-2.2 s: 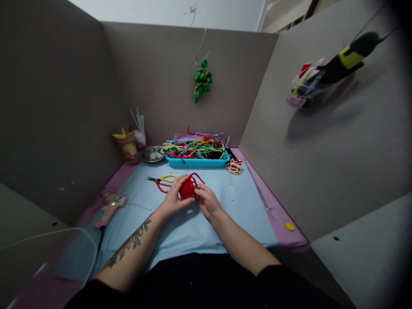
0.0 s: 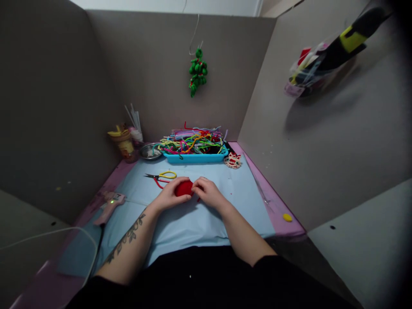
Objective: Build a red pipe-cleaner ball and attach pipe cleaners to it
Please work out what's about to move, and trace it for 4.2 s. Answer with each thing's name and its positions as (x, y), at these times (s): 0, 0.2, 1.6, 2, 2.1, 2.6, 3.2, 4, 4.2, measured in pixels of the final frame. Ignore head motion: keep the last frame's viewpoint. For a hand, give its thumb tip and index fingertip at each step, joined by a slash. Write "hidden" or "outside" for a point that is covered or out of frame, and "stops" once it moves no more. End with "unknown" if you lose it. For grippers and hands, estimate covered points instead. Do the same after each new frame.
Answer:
left hand: (191, 197)/(191, 181) (191, 197)/(191, 181) (193, 192)/(187, 173) (185, 185)/(185, 174) (183, 183)/(184, 179) (184, 185)/(184, 187) (183, 181)/(186, 184) (187, 188)/(188, 188) (187, 187)/(189, 186)

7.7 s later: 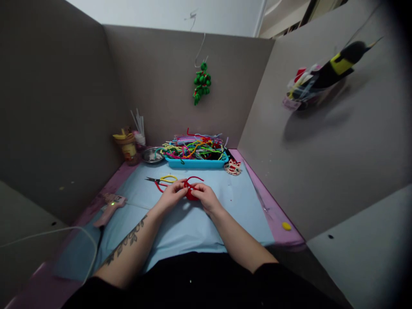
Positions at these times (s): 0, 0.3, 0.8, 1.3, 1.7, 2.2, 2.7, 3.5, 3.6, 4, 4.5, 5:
left hand: (188, 189)/(188, 192) (188, 190)/(187, 191) (188, 188)/(182, 185) (188, 189)/(190, 189) (188, 191)/(192, 188) (192, 193)/(193, 189) (190, 187)/(187, 175) (192, 194)/(188, 175) stops
right hand: (190, 191)/(194, 194) (188, 191)/(189, 192) (188, 192)/(190, 186) (190, 189)/(193, 190) (190, 189)/(192, 191) (191, 189)/(191, 190) (194, 185)/(194, 187) (192, 190)/(192, 189) (192, 190)/(191, 190) (191, 192)/(194, 192) (186, 195)/(190, 198) (193, 188)/(192, 187)

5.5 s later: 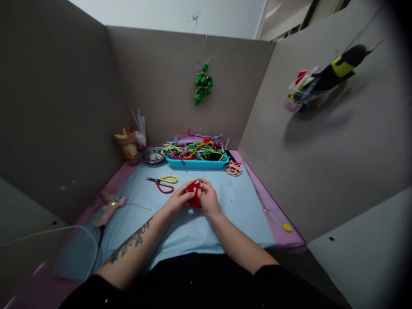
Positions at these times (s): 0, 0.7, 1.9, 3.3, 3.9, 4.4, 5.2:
red pipe-cleaner ball with trailing stem: (194, 194) (194, 194) (194, 195) (194, 194) (194, 193) (185, 187) (188, 190)
left hand: (195, 193)/(196, 181) (194, 194)/(195, 184) (191, 188)/(194, 182) (194, 202)/(194, 183) (192, 198)/(194, 183) (190, 192)/(189, 179) (194, 199)/(195, 183)

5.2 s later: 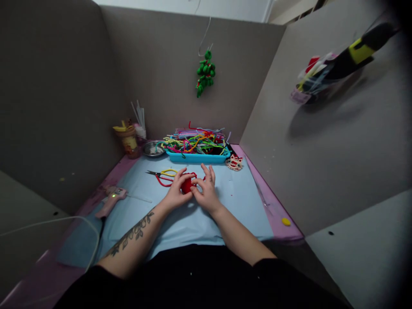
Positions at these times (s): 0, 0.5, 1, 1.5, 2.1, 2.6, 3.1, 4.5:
left hand: (194, 192)/(194, 177) (195, 195)/(197, 179) (191, 188)/(187, 171) (193, 189)/(189, 172) (188, 187)/(191, 174) stops
right hand: (193, 188)/(191, 185) (194, 187)/(193, 190) (200, 180)/(204, 174) (197, 178)/(198, 177) (195, 185)/(190, 186) (195, 183)/(194, 179) (191, 186)/(189, 184) (192, 185)/(197, 178)

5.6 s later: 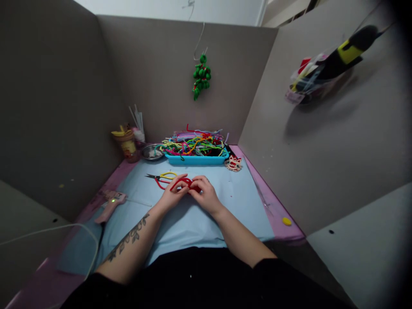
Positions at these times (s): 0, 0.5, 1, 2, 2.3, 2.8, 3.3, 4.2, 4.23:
left hand: (190, 187)/(188, 190) (188, 185)/(187, 186) (185, 183)/(186, 184) (180, 178)/(184, 177) (179, 177)/(183, 176) (181, 179)/(182, 180) (190, 189)/(188, 187) stops
right hand: (190, 190)/(190, 189) (192, 190)/(191, 185) (195, 185)/(195, 183) (198, 182)/(197, 177) (196, 180)/(192, 179) (198, 181)/(199, 171) (194, 186)/(192, 187) stops

